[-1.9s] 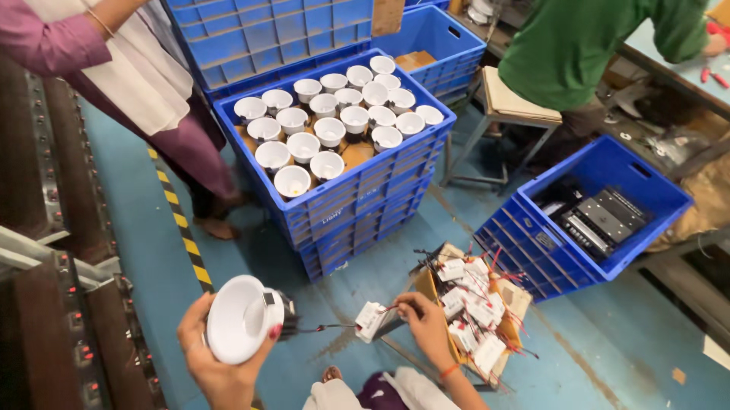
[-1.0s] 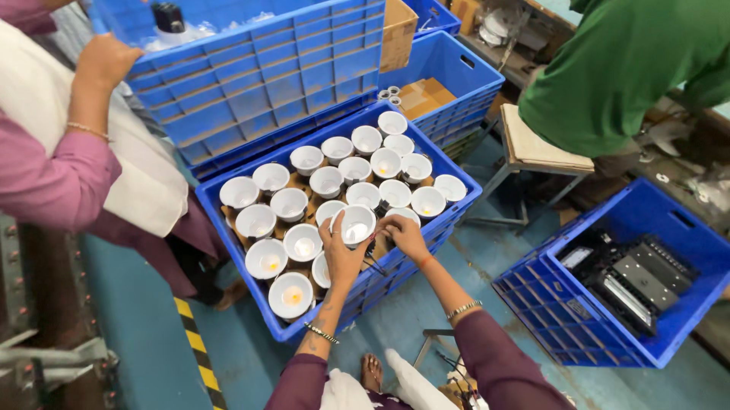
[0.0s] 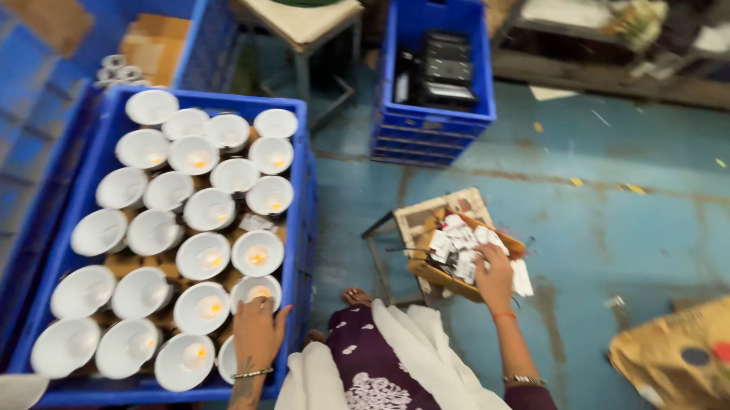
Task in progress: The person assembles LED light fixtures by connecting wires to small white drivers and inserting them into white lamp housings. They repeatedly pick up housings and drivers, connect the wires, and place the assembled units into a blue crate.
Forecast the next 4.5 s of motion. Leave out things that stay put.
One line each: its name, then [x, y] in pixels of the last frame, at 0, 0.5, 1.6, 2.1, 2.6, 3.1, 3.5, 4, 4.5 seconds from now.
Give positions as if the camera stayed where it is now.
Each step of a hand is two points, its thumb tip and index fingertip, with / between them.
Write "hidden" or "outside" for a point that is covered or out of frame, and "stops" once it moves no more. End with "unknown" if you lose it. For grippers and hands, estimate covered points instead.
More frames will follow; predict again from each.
white lamp housing with black heat sink: [255, 295] [255, 295] [246, 306] [221, 319] [182, 332] [180, 337] [168, 340] [169, 320] [163, 328]
small white driver with wires: hidden hidden hidden [490, 224] [475, 226] [307, 273] [296, 286] [286, 245] [265, 217]
left hand: [285, 306]/[271, 301] [268, 318]/[263, 312] [259, 323]/[261, 321] [251, 330]/[238, 326] [184, 349]/[177, 343] [179, 355]/[162, 349] [184, 344]/[162, 324] [229, 305]/[226, 300] [223, 279]/[219, 283]
right hand: [478, 257]/[476, 249] [401, 243]/[397, 237] [370, 255]/[368, 255] [455, 214]/[454, 215] [476, 171]/[472, 175] [305, 228]/[298, 220] [281, 246]/[272, 226] [256, 220]/[245, 207] [242, 199]/[229, 190]

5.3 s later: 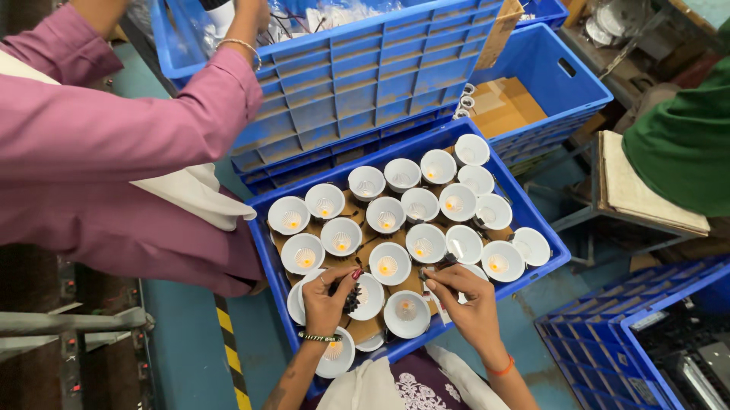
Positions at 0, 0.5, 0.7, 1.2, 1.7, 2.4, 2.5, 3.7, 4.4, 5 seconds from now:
white lamp housing with black heat sink: [360, 296] [351, 297] [349, 298] [357, 321] [367, 334] [378, 340] [378, 342] [389, 351] [390, 354] [381, 356]
left hand: [356, 276]/[356, 267] [355, 288]/[359, 270] [344, 283]/[350, 265] [366, 300]/[369, 288] [379, 309]/[379, 301] [389, 317]/[390, 308] [389, 316]/[392, 309] [397, 335]/[398, 328] [396, 342]/[400, 333] [400, 348]/[405, 335]
right hand: [429, 284]/[426, 270] [416, 291]/[413, 278] [415, 294]/[412, 282] [411, 304]/[410, 290] [418, 315]/[415, 301] [421, 321]/[417, 309] [425, 324]/[417, 310] [429, 336]/[424, 320] [422, 348]/[419, 344] [422, 355]/[418, 349]

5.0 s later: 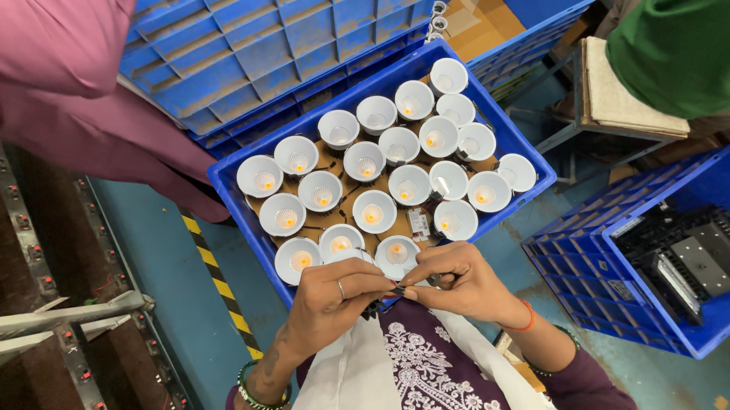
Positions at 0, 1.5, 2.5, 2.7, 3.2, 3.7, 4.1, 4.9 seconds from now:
white lamp housing with black heat sink: [367, 303] [365, 288] [379, 294] [385, 302] [395, 284] [366, 273] [353, 275] [267, 345]
white lamp housing with black heat sink: [283, 358] [283, 358] [283, 358] [283, 358] [283, 358] [283, 358] [283, 358] [278, 322]
left hand: [386, 293]/[390, 280] [375, 265]/[380, 254] [391, 273]/[392, 265] [397, 279]/[399, 268] [403, 260]/[404, 252] [376, 249]/[363, 215] [332, 285]/[339, 251] [243, 329]/[252, 310]
right hand: [409, 297]/[405, 291] [414, 260]/[406, 250] [420, 272]/[417, 262] [428, 274]/[423, 266] [397, 296]/[395, 240] [393, 266]/[370, 253] [377, 259]/[371, 278] [326, 291]/[336, 284]

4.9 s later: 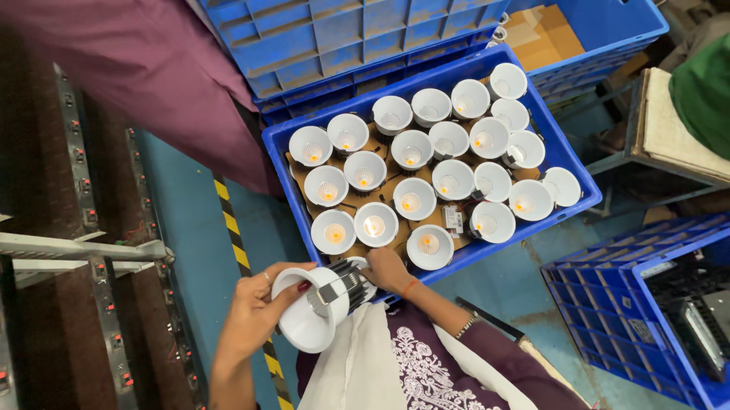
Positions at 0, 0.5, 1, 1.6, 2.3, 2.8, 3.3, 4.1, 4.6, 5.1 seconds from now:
white lamp housing with black heat sink: [319, 305] [324, 297] [320, 299] [369, 287] [373, 298] stops
white lamp housing with black heat sink: [359, 277] [414, 247] [476, 231] [556, 241] [546, 347] outside [453, 300] [513, 306] [547, 300] outside
small white driver with wires: hidden hidden hidden hidden hidden hidden hidden hidden outside [556, 285]
left hand: [301, 285]/[310, 269] [316, 285]/[319, 273] [314, 281]/[326, 271] [358, 279]/[356, 264] [419, 266]/[426, 238] [426, 249]/[434, 242] [367, 228]/[375, 222] [395, 269]/[400, 260] [408, 263]/[415, 254] [447, 256]/[454, 241]
right hand: [364, 271]/[374, 266] [445, 242]/[443, 239] [481, 237]/[476, 229] [542, 253]/[537, 243] [476, 300]/[478, 268] [451, 328]/[439, 290] outside [495, 356]/[497, 349] outside [576, 301]/[584, 288]

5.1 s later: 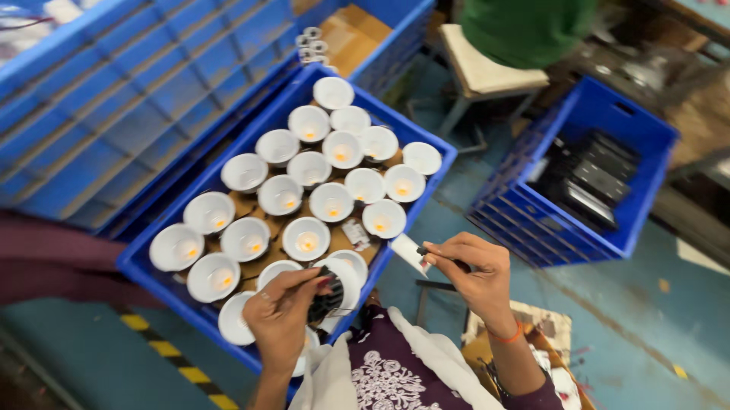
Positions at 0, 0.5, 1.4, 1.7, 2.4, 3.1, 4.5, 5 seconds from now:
white lamp housing with black heat sink: [331, 289] [326, 294] [319, 299] [307, 289] [300, 291] [295, 291] [360, 200] [321, 194]
small white driver with wires: [409, 253] hidden hidden hidden hidden hidden [321, 279] [323, 350]
white lamp housing with black heat sink: [237, 318] [237, 318] [237, 318] [237, 318] [237, 318] [237, 318] [250, 313] [222, 318]
left hand: [317, 281]/[314, 266] [324, 284]/[326, 270] [321, 290]/[321, 278] [325, 299]/[327, 283] [331, 305]/[329, 287] [324, 299]/[318, 286] [275, 314]/[225, 297] [248, 316]/[195, 304]
right hand: [431, 257]/[428, 243] [359, 272]/[345, 258] [352, 281]/[338, 275] [362, 284]/[344, 278] [356, 286]/[349, 279] [347, 270]/[329, 270] [394, 185]/[371, 183] [362, 174]/[328, 168]

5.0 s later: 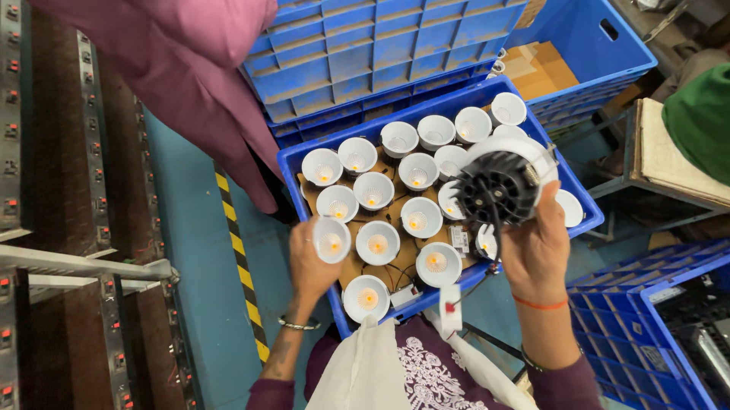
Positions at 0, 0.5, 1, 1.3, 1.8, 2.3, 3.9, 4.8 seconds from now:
white lamp housing with black heat sink: [504, 182] [354, 198] [342, 245] [346, 243] [350, 234] [350, 234] hidden hidden
small white driver with wires: [451, 309] [341, 259] [335, 269] [335, 269] [335, 269] hidden hidden hidden
white lamp housing with black heat sink: [330, 239] [189, 265] [211, 284] [222, 284] [279, 258] [358, 265] [389, 276] [391, 298]
left hand: [345, 251]/[318, 216] [220, 265]/[147, 246] [240, 287]/[180, 263] [250, 287]/[193, 260] [295, 269]/[252, 230] [360, 268]/[341, 231] [363, 252]/[370, 243] [389, 270]/[401, 258]
right hand: [554, 185]/[519, 164] [393, 186]/[374, 197] [359, 232]/[349, 242] [362, 237]/[353, 237] [364, 266]/[360, 235] [400, 264]/[408, 242] outside outside

